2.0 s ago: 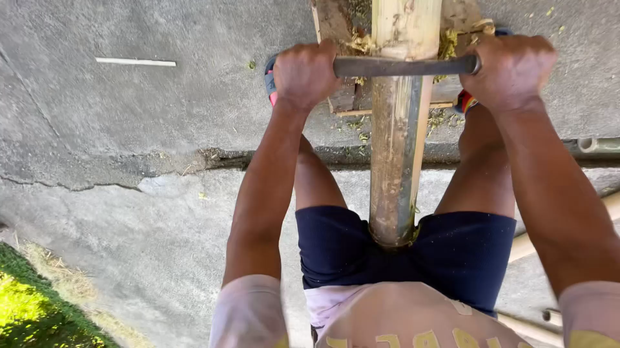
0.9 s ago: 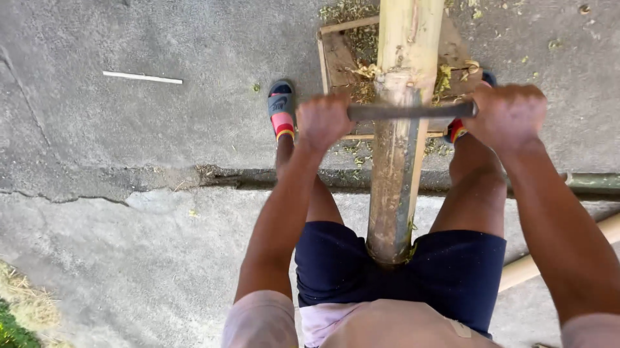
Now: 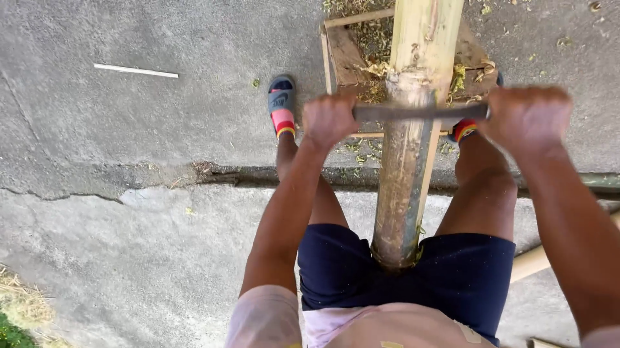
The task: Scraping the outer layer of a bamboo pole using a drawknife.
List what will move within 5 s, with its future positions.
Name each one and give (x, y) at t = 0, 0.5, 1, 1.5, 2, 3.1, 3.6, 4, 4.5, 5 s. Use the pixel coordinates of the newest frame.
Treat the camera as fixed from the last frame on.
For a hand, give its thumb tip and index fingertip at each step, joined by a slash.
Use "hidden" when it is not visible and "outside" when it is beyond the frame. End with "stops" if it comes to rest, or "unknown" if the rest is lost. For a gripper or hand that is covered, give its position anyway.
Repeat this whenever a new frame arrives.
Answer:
long knife with black handle: (433, 113) (438, 120) (399, 97) (425, 86) (411, 130) (414, 120) (422, 99) (433, 74) (436, 105) (399, 125)
left hand: (350, 101)/(351, 98) (359, 106)/(353, 102) (449, 209)/(435, 195) (442, 197)/(417, 190) (445, 195)/(421, 186) stops
right hand: (484, 99)/(509, 118) (485, 105)/(494, 115) (445, 122)/(457, 116) (465, 107)/(471, 101) (464, 139)/(482, 130) (469, 132)/(478, 125) (461, 124)/(479, 121) (481, 108)/(499, 100) (497, 119)/(503, 117) (459, 117)/(469, 119)

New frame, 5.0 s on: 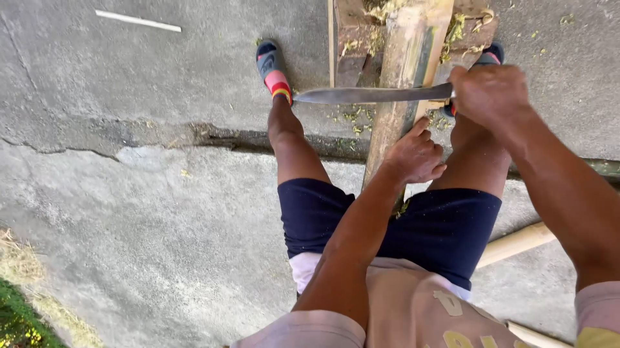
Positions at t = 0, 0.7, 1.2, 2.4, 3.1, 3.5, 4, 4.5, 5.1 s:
long knife with black handle: (405, 95) outside (423, 39) outside (432, 15) outside outside outside (407, 7)
right hand: (466, 88)/(476, 91) (481, 36)/(499, 31) (474, 54)/(480, 42) outside (475, 49)/(493, 53) (532, 21)/(541, 37) (492, 17)/(498, 36) (453, 11)/(473, 24) (440, 37)/(457, 53)

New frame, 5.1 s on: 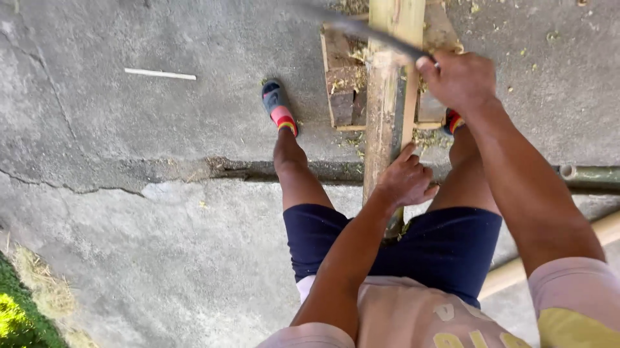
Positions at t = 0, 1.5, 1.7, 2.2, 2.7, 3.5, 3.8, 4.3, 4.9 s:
long knife with black handle: (387, 40) (387, 39) (394, 40) (441, 25) (412, 77) (444, 109) (458, 74) (479, 65) (468, 55)
left hand: (439, 188)/(412, 181) (440, 187)/(415, 179) (441, 187)/(418, 179) (445, 189)/(422, 181) (449, 190)/(428, 179) (451, 189)/(428, 182) (450, 189)/(430, 179) (450, 191)/(428, 182) (443, 186)/(424, 178)
right hand: (421, 63)/(440, 75) (423, 66)/(443, 76) (431, 64)/(452, 67) (468, 47)/(485, 63) (454, 105)/(476, 97) (495, 127)/(509, 121) (504, 105)/(522, 102) (509, 106)/(525, 101) (489, 97)/(511, 94)

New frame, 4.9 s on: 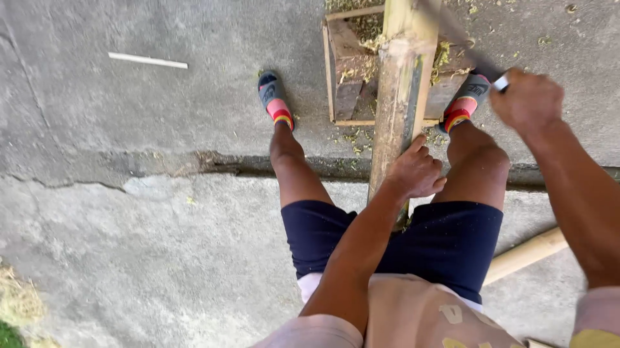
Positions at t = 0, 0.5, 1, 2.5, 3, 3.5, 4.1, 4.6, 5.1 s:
long knife with black handle: (470, 50) (415, 88) (413, 111) (425, 87) (430, 76) (428, 104) (427, 77) (424, 72) (423, 86)
left hand: (444, 181)/(424, 173) (450, 176)/(440, 171) (356, 106)/(343, 98) (357, 81)/(346, 76) (355, 64)/(346, 68) (358, 90)/(349, 94) (351, 70)/(344, 70) (361, 53)/(345, 60) (352, 73)/(351, 66)
right hand: (489, 93)/(510, 91) (462, 109)/(475, 99) (449, 101)/(468, 109) (470, 84)/(481, 96) (472, 72)/(483, 79) (470, 104)/(491, 118) (469, 80)/(485, 83) (477, 58)/(495, 85) (461, 89)/(467, 90)

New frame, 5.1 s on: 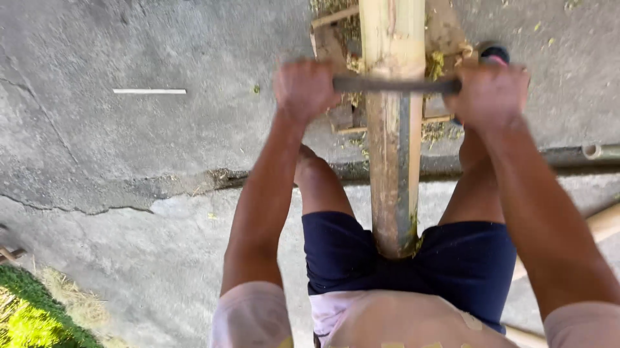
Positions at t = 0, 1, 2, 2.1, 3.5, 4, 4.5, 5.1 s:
long knife with black handle: (407, 86) (403, 129) (399, 92) (400, 69) outside (416, 12) (405, 9) (401, 56)
left hand: (331, 85)/(328, 78) (342, 107)/(335, 105) (338, 77)/(326, 76) (327, 53)/(323, 55) unknown
right hand: (451, 82)/(458, 82) (443, 126)/(450, 130) (428, 101)/(442, 107) (432, 80)/(445, 85) (425, 18)/(445, 9) (435, 45)/(472, 57) (437, 61)/(466, 73) (430, 66)/(452, 86)

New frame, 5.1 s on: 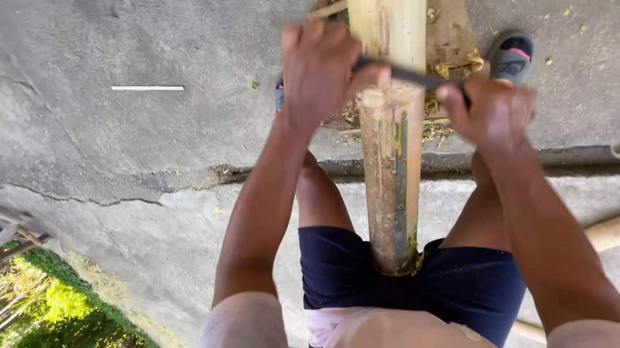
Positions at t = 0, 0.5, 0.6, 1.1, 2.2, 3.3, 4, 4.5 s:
long knife with black handle: (412, 77) (412, 36) (416, 32) (429, 62) (422, 123) (423, 136) (408, 105) (417, 84)
left hand: (389, 74)/(350, 59) (379, 52)/(342, 43) (383, 47)/(345, 34) (394, 60)/(359, 43) (394, 122)/(364, 109) (394, 147)/(364, 129) (376, 115)/(345, 99) (384, 104)/(351, 96)
right hand: (445, 86)/(470, 106) (451, 61)/(476, 71) (451, 58)/(486, 75) (469, 73)/(501, 88) (452, 128)/(484, 137) (452, 148)/(486, 157) (429, 111)/(461, 118) (441, 101)/(464, 108)

